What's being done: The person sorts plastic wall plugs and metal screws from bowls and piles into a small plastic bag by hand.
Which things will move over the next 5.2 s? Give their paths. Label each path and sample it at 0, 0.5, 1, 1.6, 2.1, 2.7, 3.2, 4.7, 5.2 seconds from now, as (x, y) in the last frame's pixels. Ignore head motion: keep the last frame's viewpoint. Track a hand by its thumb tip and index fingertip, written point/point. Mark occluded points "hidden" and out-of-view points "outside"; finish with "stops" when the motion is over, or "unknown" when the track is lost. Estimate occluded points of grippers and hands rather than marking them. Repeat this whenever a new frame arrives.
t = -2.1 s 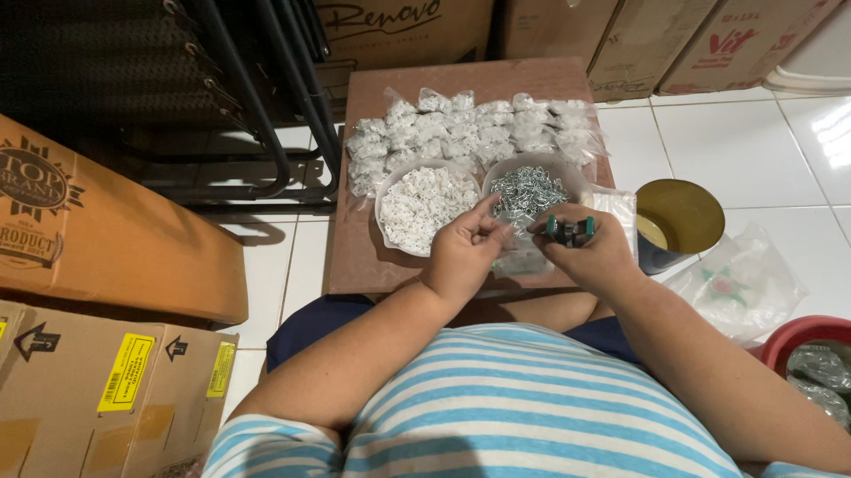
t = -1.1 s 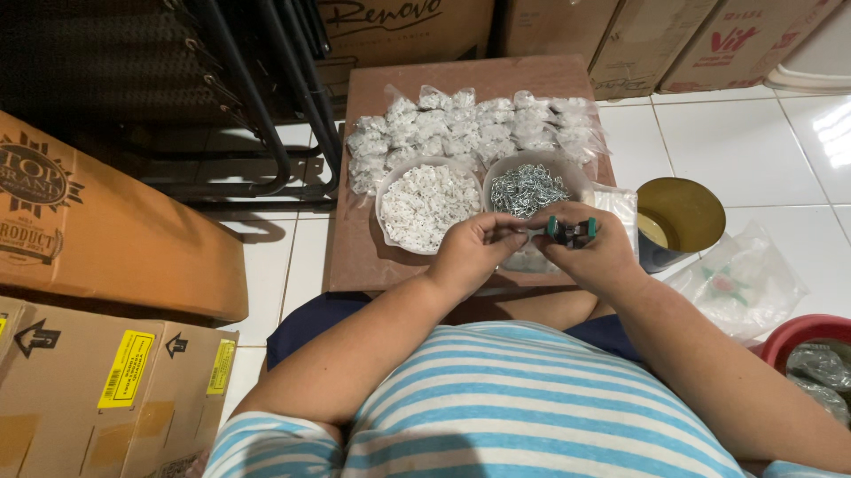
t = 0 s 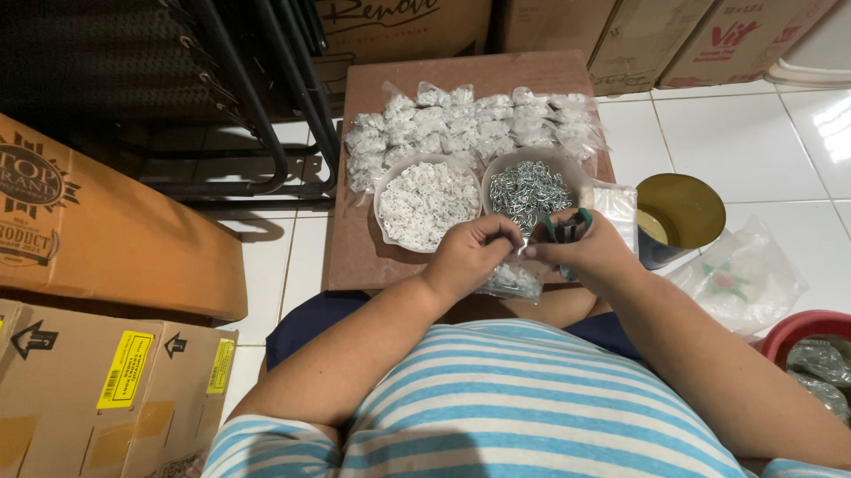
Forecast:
small green and metal stapler: (568, 230) (565, 227) (564, 228) (562, 233) (567, 224) (568, 219) (548, 243) (536, 245) (534, 243)
small clear bag of plugs and metal hardware: (515, 275) (517, 266) (513, 266) (512, 271) (519, 261) (513, 256) (507, 258) (504, 246) (504, 244)
left hand: (508, 240)/(524, 238) (518, 249)/(522, 232) (510, 239)/(520, 225) (503, 239)/(516, 234) (506, 232)/(513, 227) (505, 233)/(508, 229) (506, 232)/(508, 225) (530, 267)/(518, 230) (532, 257)/(517, 228)
right hand: (526, 256)/(534, 241) (527, 249)/(533, 233) (531, 251)/(527, 233) (525, 255)/(527, 240) (531, 250)/(536, 238) (541, 240)/(546, 227) (534, 265)/(536, 225) (523, 261)/(526, 232) (525, 257)/(523, 231)

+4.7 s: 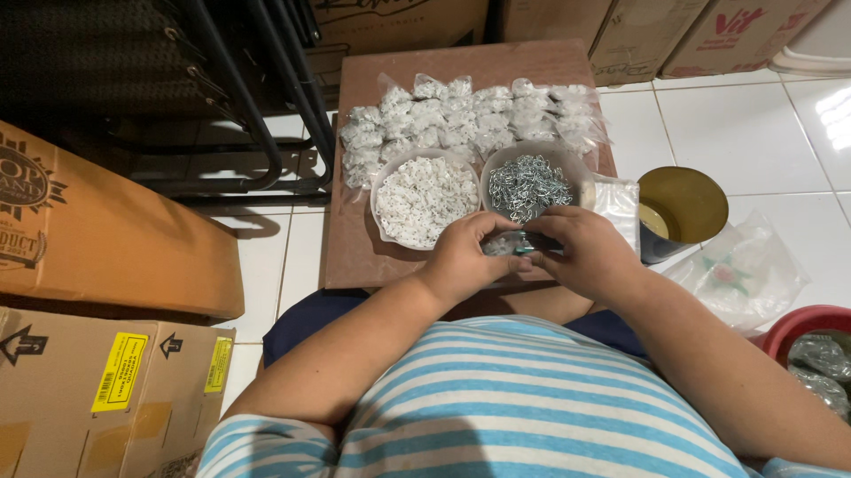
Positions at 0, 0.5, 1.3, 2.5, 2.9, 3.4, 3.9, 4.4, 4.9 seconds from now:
small green and metal stapler: (537, 243) (534, 241) (559, 225) (618, 159) (619, 156) (661, 138) (607, 174) (582, 208) (581, 218)
small clear bag of plugs and metal hardware: (504, 244) (504, 242) (518, 256) hidden hidden hidden hidden hidden hidden
small clear bag of plugs and metal hardware: (584, 131) (584, 131) (584, 131) (584, 131) (586, 132) (617, 146) (565, 215) (524, 261) (536, 264)
left hand: (531, 266)/(518, 228) (532, 256)/(518, 225) (519, 232)/(521, 225) (499, 232)/(505, 222) (494, 230)/(503, 220) (498, 231)/(505, 224) (530, 279)/(527, 202) (525, 269)/(521, 252) (527, 240)/(533, 245)
right hand: (524, 260)/(526, 230) (526, 255)/(523, 229) (534, 249)/(539, 228) (591, 173)/(615, 168) (591, 174)/(611, 168) (650, 157)/(661, 163) (591, 201)/(591, 184) (547, 248)/(561, 200) (556, 243)/(562, 223)

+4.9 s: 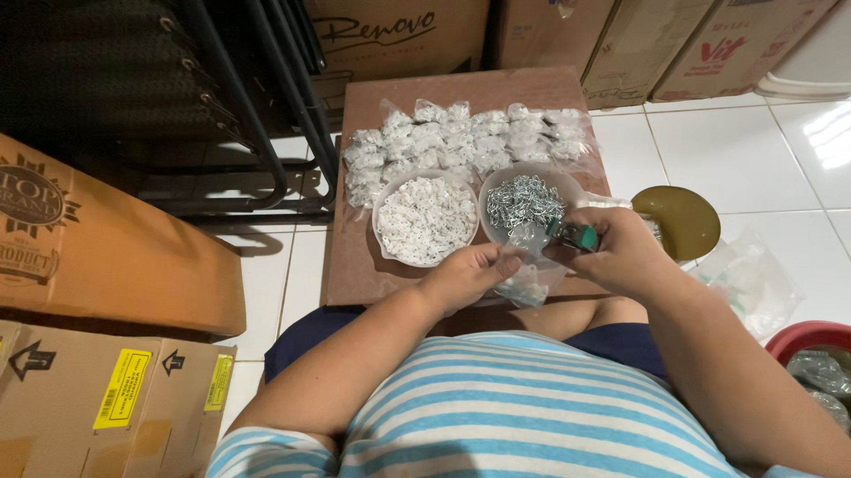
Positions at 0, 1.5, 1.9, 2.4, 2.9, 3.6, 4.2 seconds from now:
small green and metal stapler: (574, 235) (555, 236) (544, 247) (538, 251) (551, 234) stops
small clear bag of plugs and metal hardware: (527, 276) (509, 273) (501, 275) (499, 286) (498, 282) (514, 262) (513, 270)
left hand: (523, 256)/(529, 261) (499, 231)/(519, 229) (493, 233)/(505, 233) (513, 249)/(518, 246) (515, 251)/(518, 238) (531, 258)/(525, 242) (522, 256)/(519, 246)
right hand: (551, 258)/(556, 240) (528, 244)/(533, 237) (528, 262)/(526, 253) (520, 267)/(525, 259) (520, 252)/(532, 233) (528, 239)/(536, 249) (517, 242)/(533, 253)

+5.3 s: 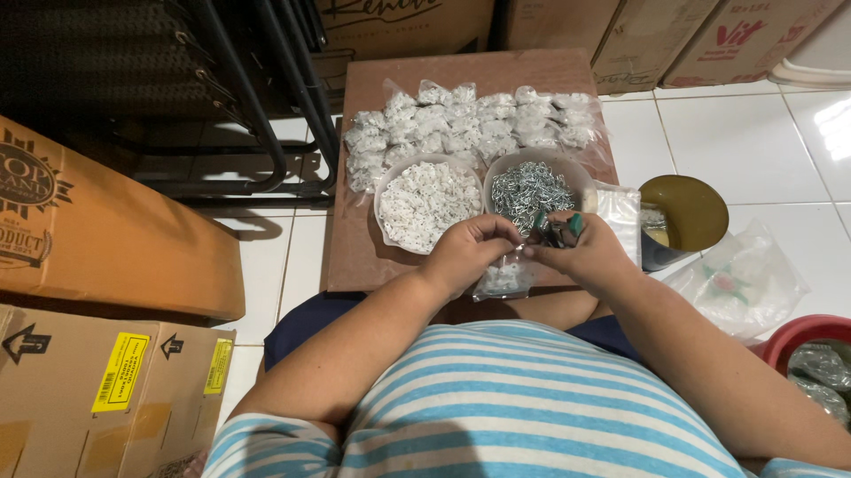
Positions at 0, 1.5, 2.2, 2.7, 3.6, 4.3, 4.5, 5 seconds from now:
small green and metal stapler: (557, 228) (561, 227) (571, 222) (554, 233) (534, 252) (535, 247) (535, 248) (537, 241)
small clear bag of plugs and metal hardware: (505, 274) (513, 269) (519, 255) (510, 249) (505, 263) (506, 249) (507, 249) (505, 261)
left hand: (511, 243)/(520, 235) (502, 239)/(521, 241) (518, 238)/(520, 231) (506, 232)/(508, 224) (513, 245)/(511, 233) (532, 268)/(520, 234) (532, 268)/(520, 235) (518, 233)/(519, 227)
right hand: (513, 252)/(520, 239) (528, 251)/(535, 245) (530, 247)/(539, 240) (539, 246)/(541, 220) (517, 275)/(523, 238) (522, 265)/(526, 235) (520, 269)/(525, 235) (522, 259)/(527, 228)

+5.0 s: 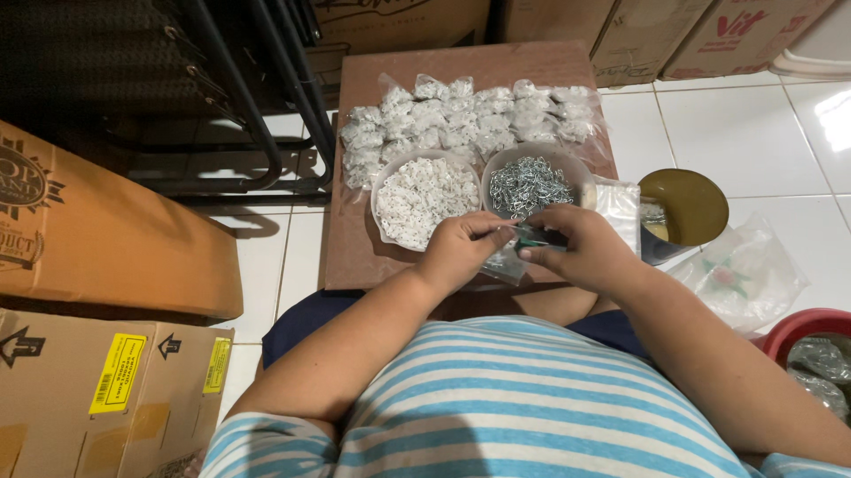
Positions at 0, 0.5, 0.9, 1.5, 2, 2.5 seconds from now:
small green and metal stapler: (537, 238) (560, 226) (727, 172) (616, 169) (613, 163) (649, 144)
small clear bag of plugs and metal hardware: (505, 259) (519, 257) (686, 183) hidden hidden hidden
small clear bag of plugs and metal hardware: (574, 130) (574, 130) (574, 130) (574, 130) (574, 130) (610, 145)
left hand: (518, 230)/(519, 224) (522, 235)/(522, 228) (502, 223)/(507, 221) (493, 216)/(497, 216) (490, 214)/(493, 216) (496, 220)/(500, 221)
right hand: (522, 256)/(527, 224) (539, 247)/(542, 223) (698, 178)/(710, 178) (616, 186)/(614, 165) (606, 189)/(601, 163) (646, 159)/(650, 169)

